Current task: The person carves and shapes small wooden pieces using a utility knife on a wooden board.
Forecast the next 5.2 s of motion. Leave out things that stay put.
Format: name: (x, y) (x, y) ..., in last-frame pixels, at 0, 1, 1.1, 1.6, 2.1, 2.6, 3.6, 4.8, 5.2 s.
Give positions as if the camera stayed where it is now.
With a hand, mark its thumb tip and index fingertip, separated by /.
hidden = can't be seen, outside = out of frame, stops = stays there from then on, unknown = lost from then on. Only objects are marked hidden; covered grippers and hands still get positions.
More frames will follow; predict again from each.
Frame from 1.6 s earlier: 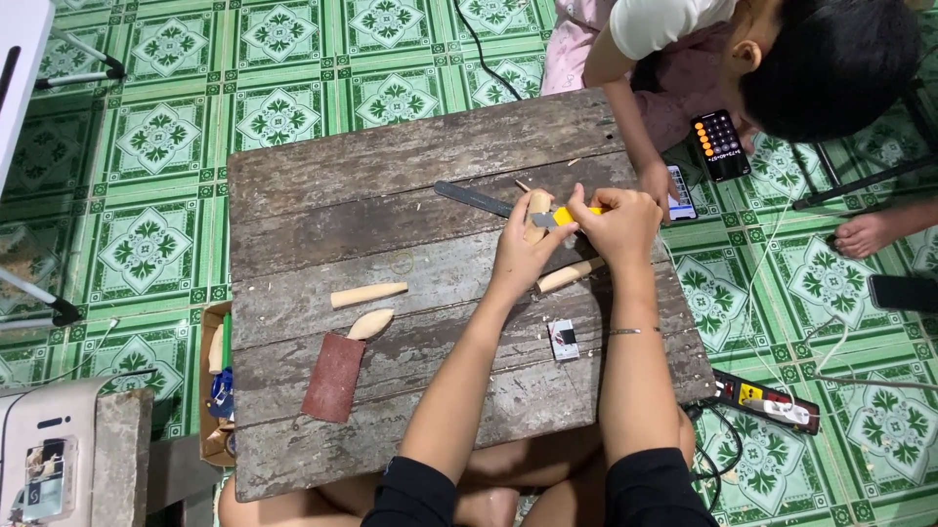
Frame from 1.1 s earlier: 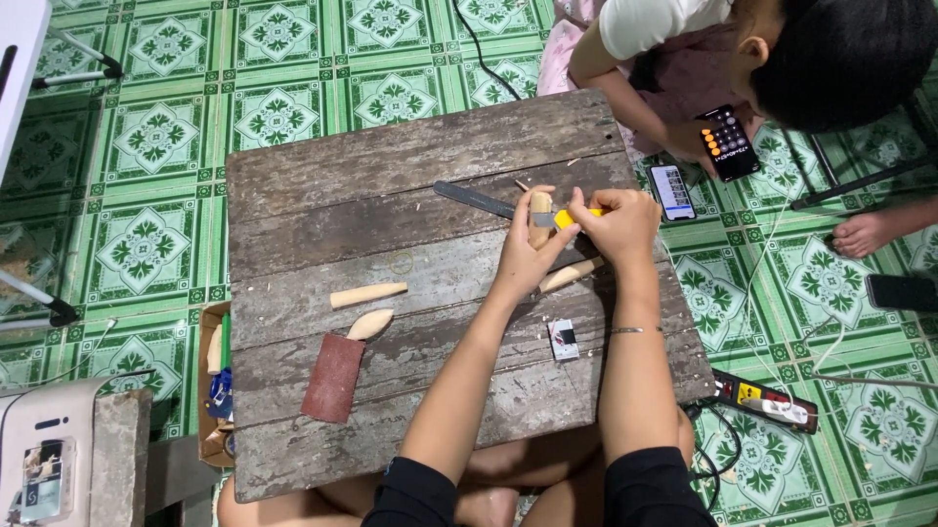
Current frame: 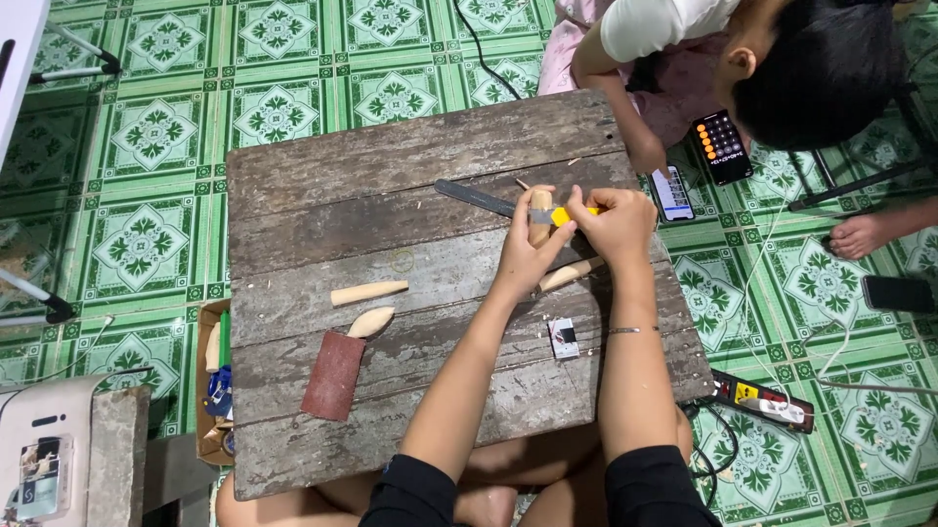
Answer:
yellow utility knife: (566, 215) (585, 200) (578, 206) (567, 218) (568, 182) (554, 208) (563, 222) (581, 195) (585, 191)
short thick wooden dowel: (539, 215) (535, 216) (537, 216) (539, 217) (517, 209) (512, 214) (499, 204) (518, 205) (530, 206)
left hand: (578, 224)/(555, 190) (577, 218)/(543, 189) (577, 220)/(546, 190) (577, 225)/(557, 193) (531, 198)/(521, 188) (510, 189)/(524, 188) (512, 184)/(515, 191) (512, 185)/(528, 183) (534, 194)/(538, 174)
right hand: (576, 189)/(595, 227) (623, 180)/(593, 165) (602, 191)/(585, 169) (586, 194)/(596, 227) (579, 190)/(572, 185) (559, 208)/(529, 187) (571, 221)/(552, 222) (591, 177)/(569, 206) (596, 171)/(570, 166)

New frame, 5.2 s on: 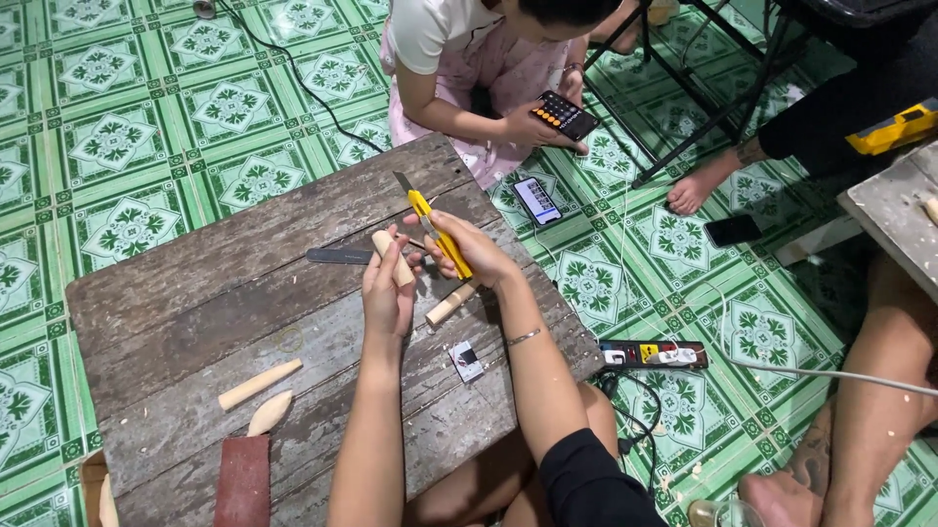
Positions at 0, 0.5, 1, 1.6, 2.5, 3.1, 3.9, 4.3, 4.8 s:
yellow utility knife: (435, 231) (438, 229) (432, 227) (429, 257) (432, 253) (432, 255) (430, 246) (427, 245) (430, 255)
left hand: (391, 246)/(392, 227) (391, 244)/(392, 228) (378, 242)/(393, 233) (428, 254)/(405, 241) (433, 258)/(418, 252) (436, 259)/(421, 254) (433, 249)/(421, 262) (431, 251)/(420, 264) (433, 258)/(419, 253)
right hand: (436, 212)/(416, 213) (439, 209)/(419, 215) (428, 229)/(419, 219) (424, 247)/(447, 261) (428, 237)/(451, 256) (424, 240)/(449, 255) (427, 231)/(449, 254) (424, 229)/(445, 253) (424, 239)/(446, 258)

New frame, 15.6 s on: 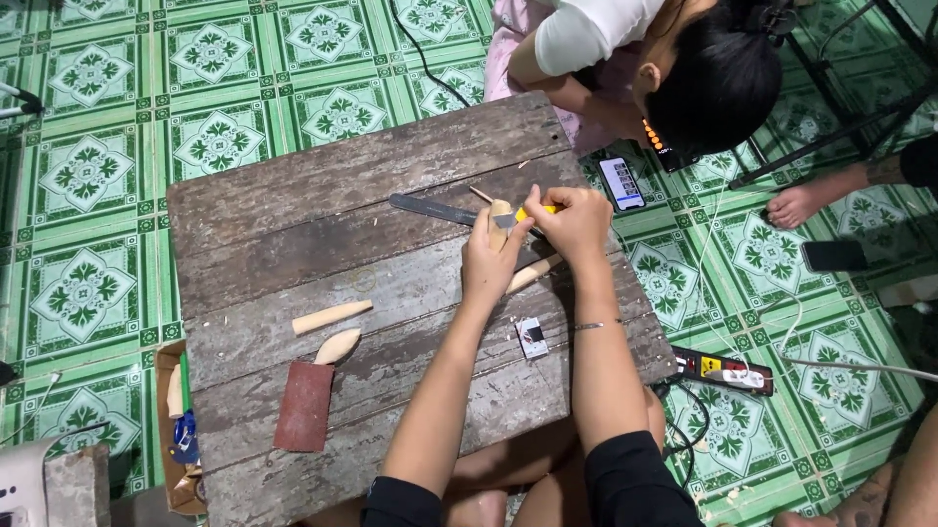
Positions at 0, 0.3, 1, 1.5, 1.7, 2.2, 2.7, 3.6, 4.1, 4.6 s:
yellow utility knife: (528, 214) (521, 207) (523, 208) (521, 217) (525, 234) (522, 231) (524, 224) stops
left hand: (532, 221)/(509, 217) (523, 217)/(504, 222) (524, 212)/(507, 229) (474, 210)/(502, 203) (518, 226)/(503, 200) (535, 243)/(499, 187) (531, 236)/(495, 191) (530, 225)/(498, 189) (534, 233)/(497, 186) (533, 233)/(494, 189)
right hand: (535, 191)/(550, 221) (530, 188)/(540, 220) (530, 187)/(538, 220) (527, 189)/(540, 227) (517, 210)/(540, 232) (521, 207)/(544, 231) (524, 202)/(543, 226) (530, 187)/(542, 221) (527, 197)/(547, 227) (535, 191)/(548, 226)

